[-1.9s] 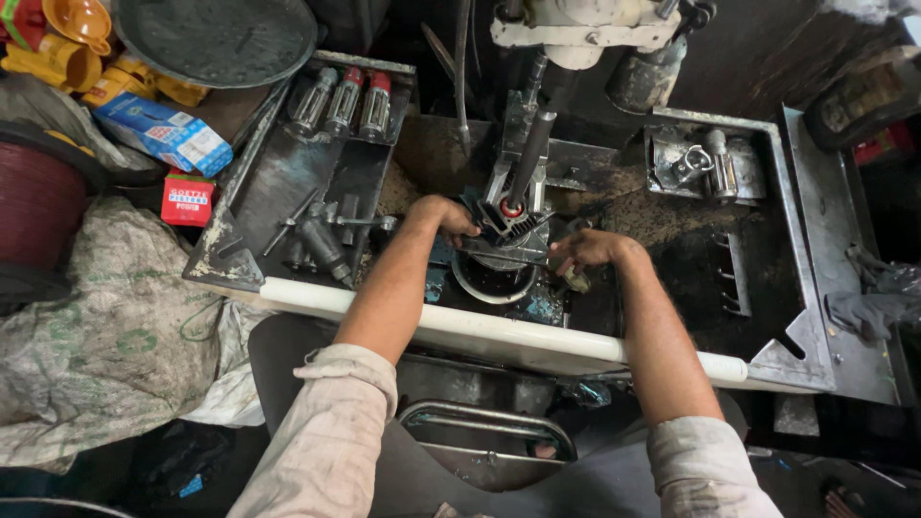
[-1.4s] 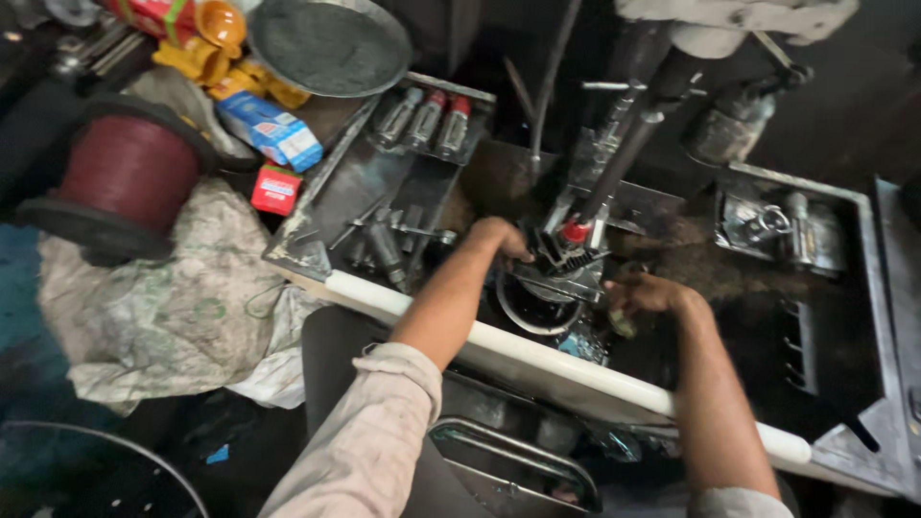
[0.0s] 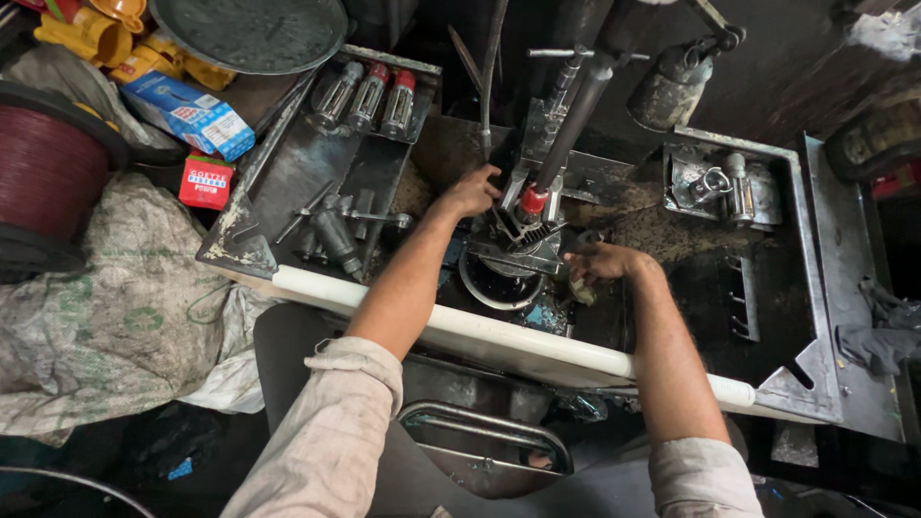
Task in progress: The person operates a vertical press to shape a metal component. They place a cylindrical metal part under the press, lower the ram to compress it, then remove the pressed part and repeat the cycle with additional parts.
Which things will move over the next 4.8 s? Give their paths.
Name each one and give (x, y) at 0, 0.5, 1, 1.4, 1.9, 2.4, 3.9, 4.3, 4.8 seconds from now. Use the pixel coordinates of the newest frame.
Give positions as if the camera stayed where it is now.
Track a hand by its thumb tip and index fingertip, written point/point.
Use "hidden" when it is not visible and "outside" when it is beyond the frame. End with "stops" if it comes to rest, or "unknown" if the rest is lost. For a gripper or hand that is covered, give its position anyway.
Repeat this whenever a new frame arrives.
left hand: (487, 200)/(510, 161) (519, 210)/(515, 155) (520, 215)/(515, 149) (514, 212)/(511, 146) (493, 196)/(516, 138) (505, 226)/(508, 198) (499, 159)/(507, 164) (490, 161)/(497, 145) (499, 156)/(500, 138)

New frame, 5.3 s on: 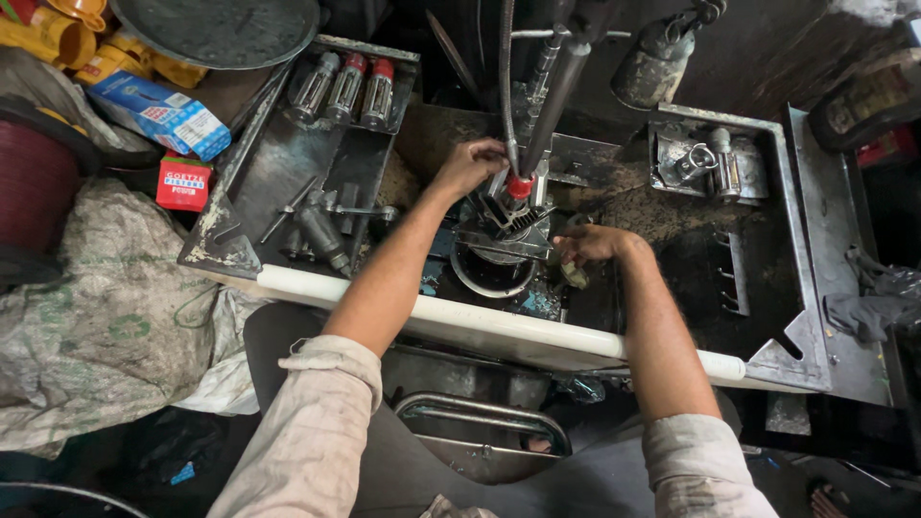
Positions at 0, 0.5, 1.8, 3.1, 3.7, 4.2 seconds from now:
grey flexible coolant hose: (505, 83) (503, 85) (495, 88) (456, 76) stops
left hand: (520, 162)/(519, 147) (520, 163)/(514, 142) (510, 164)/(502, 143) (487, 224)/(473, 210) (490, 227)/(476, 217) (492, 227)/(475, 225)
right hand: (542, 241)/(546, 244) (541, 242)/(548, 240) (542, 241)/(548, 242) (542, 241)/(549, 245) (587, 160)/(568, 167) (544, 258)/(532, 236)

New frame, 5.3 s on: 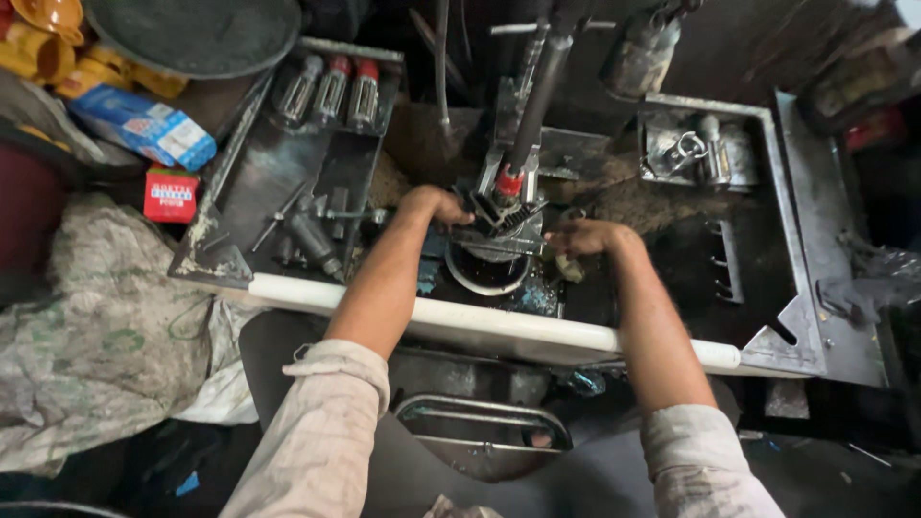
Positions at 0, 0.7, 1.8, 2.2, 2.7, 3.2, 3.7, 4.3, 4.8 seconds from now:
grey flexible coolant hose: (440, 65) (440, 65) (440, 65) (440, 65) (440, 65) (439, 93) stops
left hand: (486, 227)/(472, 217) (494, 230)/(482, 214) (485, 227)/(468, 219) (481, 224)/(471, 220) (472, 191)/(468, 177) (459, 155)/(466, 149) (456, 154)/(455, 153) (477, 181)/(493, 176) (485, 198)/(497, 185)
right hand: (533, 245)/(537, 240) (532, 248)/(532, 245) (533, 250)/(534, 236) (552, 263)/(532, 237) (533, 242)/(535, 238) (537, 239)/(543, 237) (537, 239)/(542, 240) (541, 254)/(539, 238) (538, 242)/(544, 237)

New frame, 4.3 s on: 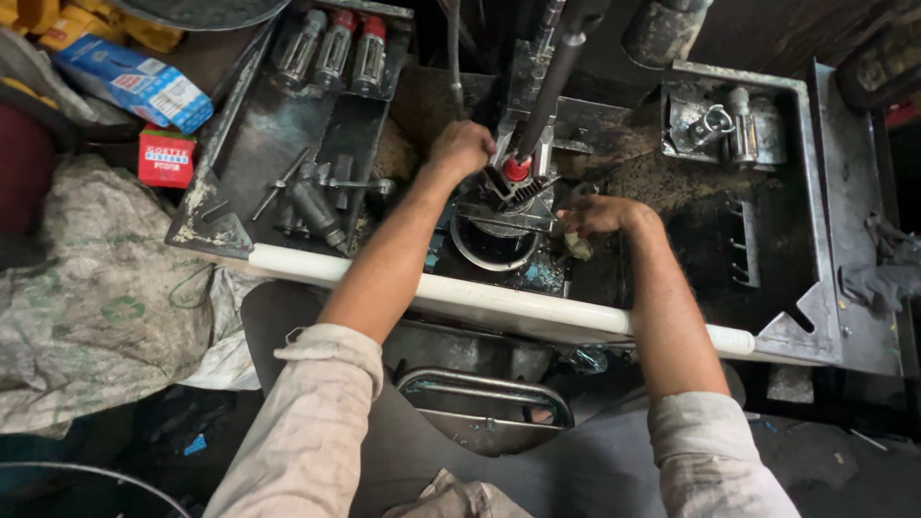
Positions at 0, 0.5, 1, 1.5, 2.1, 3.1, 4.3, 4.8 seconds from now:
left hand: (488, 150)/(505, 146) (496, 169)/(509, 156) (495, 179)/(508, 173) (473, 178)/(470, 171) (488, 195)/(476, 162) stops

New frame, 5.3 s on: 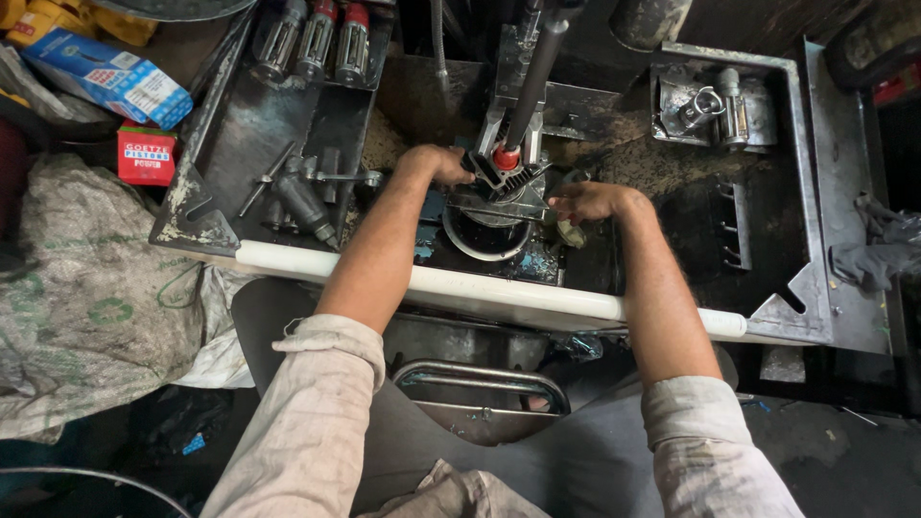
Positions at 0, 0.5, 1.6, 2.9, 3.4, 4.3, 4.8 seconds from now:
left hand: (479, 181)/(463, 153) (478, 184)/(463, 159) (476, 183)/(460, 155) (479, 186)/(462, 156) (479, 187)/(466, 170) (479, 186)/(467, 185) (479, 185)/(466, 183)

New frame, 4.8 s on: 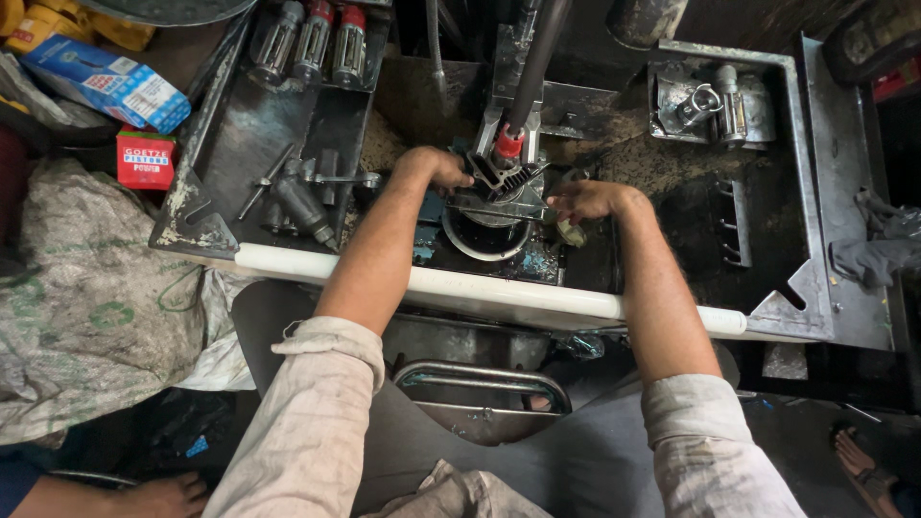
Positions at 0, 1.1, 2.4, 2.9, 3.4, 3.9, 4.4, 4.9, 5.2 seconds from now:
left hand: (478, 184)/(465, 183) (488, 184)/(501, 145) (479, 199)/(469, 192) (460, 202)/(463, 203) (468, 212)/(474, 198) (482, 222)/(487, 184) (497, 235)/(489, 175) (496, 242)/(486, 191) (505, 161)/(481, 190)

